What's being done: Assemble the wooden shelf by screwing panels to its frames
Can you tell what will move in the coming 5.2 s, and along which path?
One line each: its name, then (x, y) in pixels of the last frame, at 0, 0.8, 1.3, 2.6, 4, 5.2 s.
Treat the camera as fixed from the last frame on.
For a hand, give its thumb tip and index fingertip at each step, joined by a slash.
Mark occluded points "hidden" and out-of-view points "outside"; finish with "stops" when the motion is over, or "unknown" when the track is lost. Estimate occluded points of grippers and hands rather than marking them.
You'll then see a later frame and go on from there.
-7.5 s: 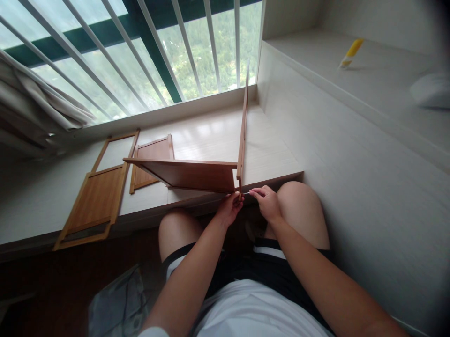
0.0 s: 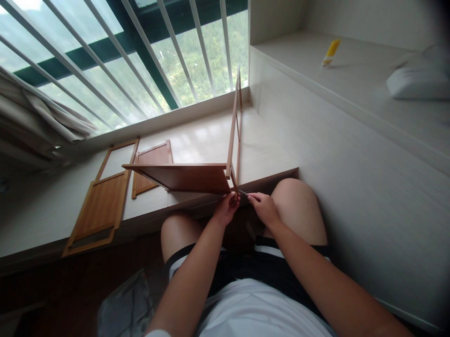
right hand: (250, 196)/(246, 196) (246, 199)/(243, 201) (246, 198)/(244, 200) (242, 198)/(240, 203) (243, 199)/(241, 200) (242, 198)/(241, 204)

